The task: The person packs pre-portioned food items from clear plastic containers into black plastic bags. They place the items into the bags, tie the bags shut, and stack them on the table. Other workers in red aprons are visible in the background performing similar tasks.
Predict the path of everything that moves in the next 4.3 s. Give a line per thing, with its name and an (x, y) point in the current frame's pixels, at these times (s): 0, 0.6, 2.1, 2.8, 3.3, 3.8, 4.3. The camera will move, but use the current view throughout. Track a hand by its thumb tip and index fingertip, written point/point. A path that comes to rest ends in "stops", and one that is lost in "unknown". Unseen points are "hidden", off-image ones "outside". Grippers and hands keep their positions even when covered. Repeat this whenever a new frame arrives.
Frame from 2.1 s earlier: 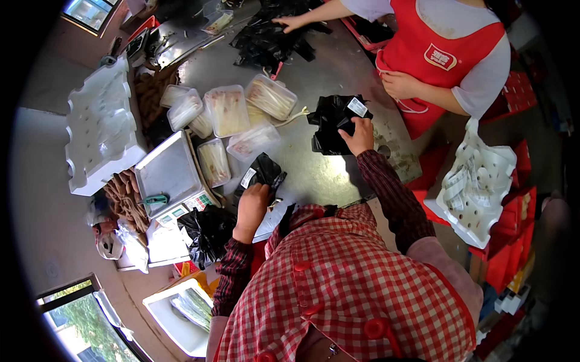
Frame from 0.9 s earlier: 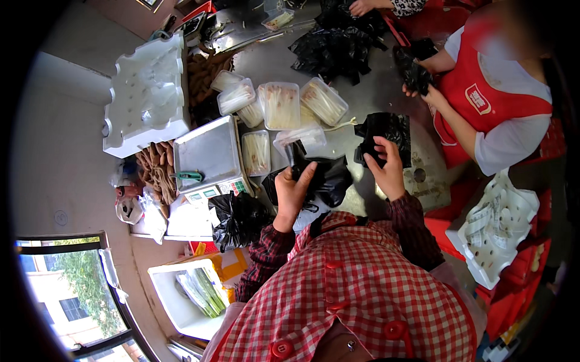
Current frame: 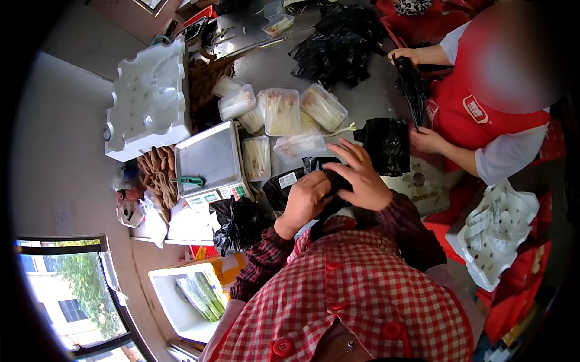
black plastic bag with white label: (328, 181) (320, 210) (307, 207) (305, 194) (313, 158) (354, 165) (364, 191)
clear container of white stalks: (300, 147) (300, 147) (368, 144) (377, 150) (335, 202) (350, 188) hidden
left hand: (327, 197)/(324, 189) (287, 223)/(292, 209) (274, 206)/(271, 197) (262, 194)/(269, 186) (292, 185)/(290, 175) (333, 190)/(335, 176) (362, 204)/(371, 188)
right hand: (351, 177)/(346, 160) (334, 144)/(343, 137) (389, 142)/(375, 135) (383, 151)/(358, 151) (342, 177)/(326, 184) (364, 175)/(353, 171) (369, 190)/(363, 188)

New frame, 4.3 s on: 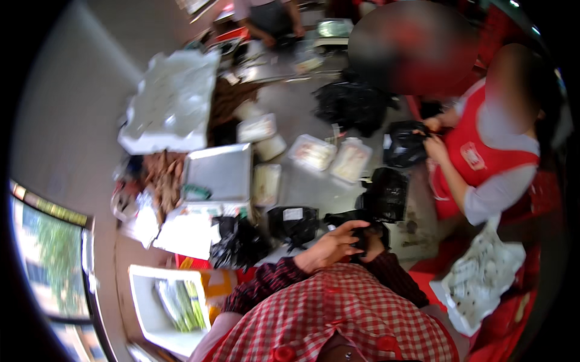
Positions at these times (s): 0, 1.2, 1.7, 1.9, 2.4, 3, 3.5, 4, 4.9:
black plastic bag with white label: (358, 230) (360, 220) (348, 221) (359, 218) (362, 218) (354, 225) (361, 227) (358, 222) (354, 222)
left hand: (357, 239)/(366, 225) (313, 213)/(313, 205) (304, 216)/(305, 217) (325, 223)/(329, 229) (359, 255)/(356, 231) (342, 233)/(337, 238) (333, 232)/(340, 235) (338, 220)/(342, 220) (334, 254)/(338, 246)
right hand: (362, 231)/(356, 229) (395, 227)/(395, 237) (377, 228)/(370, 221) (369, 228)/(362, 222) (361, 238)/(355, 237) (376, 221)/(367, 223) (366, 220)/(377, 201) (371, 223)/(371, 216) (382, 210)/(379, 210)

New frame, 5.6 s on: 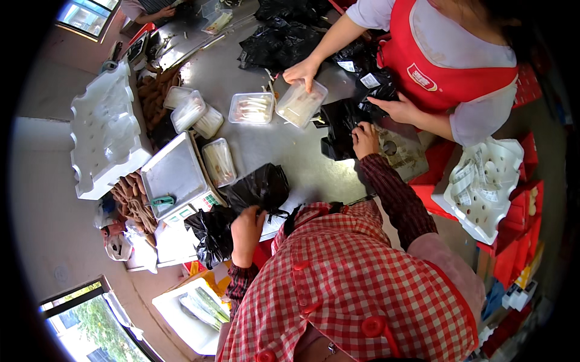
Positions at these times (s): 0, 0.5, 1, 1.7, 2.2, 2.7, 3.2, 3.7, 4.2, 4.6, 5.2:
black plastic bag with white label: (260, 187) (252, 198) stops
black plastic bag: (344, 127) (326, 153) (306, 147) (210, 163) (258, 139) (291, 158) (301, 156) (298, 174) (251, 186) (231, 194) (273, 132)
clear container of white stalks: (251, 108) (251, 108) (251, 108) (251, 108) (251, 108) (251, 108) (251, 108) (251, 108) (260, 109) (309, 119) (317, 145)
left hand: (264, 214)/(258, 209) (311, 184)/(307, 162) (303, 163)/(298, 156) (225, 176)/(210, 157) (240, 156)/(256, 144) (236, 171)/(230, 163) (258, 160)/(256, 159) (267, 186)/(266, 176) (239, 215)/(213, 199) (207, 188)/(204, 176) (282, 164)/(288, 153)
right hand: (353, 134)/(357, 130) (338, 148)/(342, 151) (326, 166)/(318, 157) (389, 125)/(391, 127) (336, 154)/(310, 166) (325, 147)/(321, 147) (347, 138)/(346, 132) (299, 139)/(301, 143) (273, 115)/(275, 118) (344, 98)/(339, 99) (329, 149)/(324, 134)

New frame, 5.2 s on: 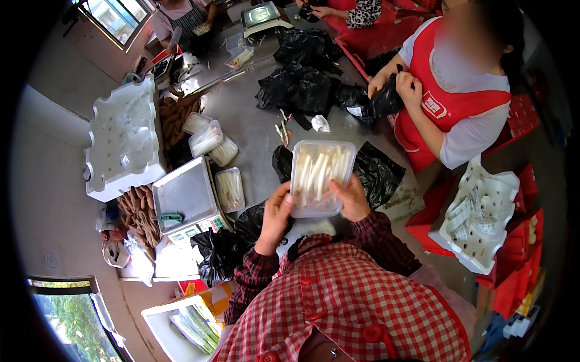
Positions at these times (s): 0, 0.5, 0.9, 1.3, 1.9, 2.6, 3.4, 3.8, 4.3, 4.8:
black plastic bag: (285, 165) (279, 190) (276, 182) (299, 177) (299, 190) (315, 188) (313, 196) (319, 192) (325, 205) (324, 205)
clear container of white stalks: (322, 177) (339, 224) (303, 218) hidden hidden hidden hidden hidden hidden hidden
left hand: (291, 193)/(296, 185) (239, 191)/(250, 208) (249, 218)/(253, 233) (326, 244)/(325, 237) (331, 204)/(337, 194) (269, 188)/(276, 186) (273, 191)/(278, 185) (335, 219)/(330, 186) (323, 192)/(331, 180) (315, 206)/(317, 194)
right hand: (332, 182)/(329, 170) (339, 201)/(314, 199) (307, 198)/(293, 197) (311, 190)/(310, 195) (318, 190)/(321, 180) (362, 180)/(356, 180) (351, 184)/(347, 186) (328, 196)/(324, 192) (336, 204)/(325, 193) (349, 190)/(339, 193)

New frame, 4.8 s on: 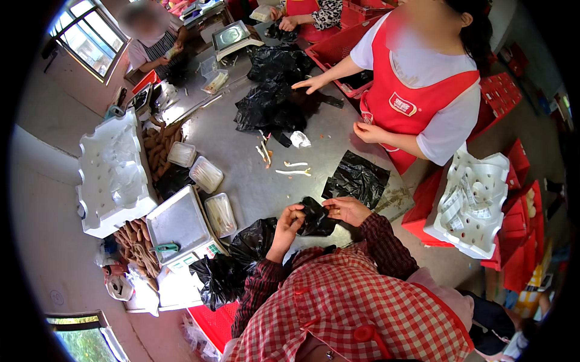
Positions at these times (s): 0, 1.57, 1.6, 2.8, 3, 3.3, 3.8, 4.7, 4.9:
black plastic bag: (314, 217) (302, 216) (299, 219) (261, 236) (257, 240) stops
black plastic bag: (357, 179) (357, 179) (357, 179) (350, 175) (347, 187) (349, 182) (310, 206) (316, 214) (306, 207)
left hand: (304, 222)/(304, 209) (300, 227)/(302, 225) (303, 230)/(305, 229) (252, 252)/(247, 250) (258, 264)/(252, 264) (245, 250)/(240, 243) (285, 217)/(283, 205) (297, 216)/(298, 215) (265, 216)/(260, 213)
right hand: (335, 201)/(326, 205) (318, 208)/(313, 201) (317, 209)/(311, 202) (341, 200)/(348, 186) (350, 197)/(352, 194) (349, 184)/(345, 183) (345, 197)/(321, 203) (335, 199)/(328, 200) (356, 180)/(352, 176)

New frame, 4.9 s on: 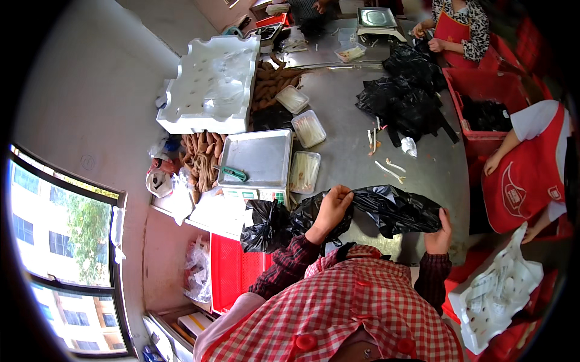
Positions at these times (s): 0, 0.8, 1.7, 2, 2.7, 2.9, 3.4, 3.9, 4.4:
black plastic bag: (397, 209) (364, 232) (365, 187) (391, 183) (406, 212) (395, 209) (397, 213) (393, 204) (393, 214)
clear container of white stalks: (304, 172) (304, 172) (417, 224) (389, 202) (397, 210) (400, 213) (397, 210) (393, 205) (396, 212)
left hand: (354, 195)/(350, 191) (331, 226)/(338, 227) (344, 187)/(339, 183) (371, 222)/(376, 217) (381, 202)/(383, 206) (360, 189)/(363, 187) (334, 173)/(339, 163) (339, 180)/(344, 172) (337, 179)/(342, 172)
right hand: (443, 212)/(441, 206) (385, 172)/(382, 172) (428, 233)/(419, 211) (393, 190)/(383, 184) (408, 212)/(431, 200) (422, 209)/(420, 206) (417, 205)/(418, 208) (417, 211)/(414, 211) (413, 201)/(407, 200)

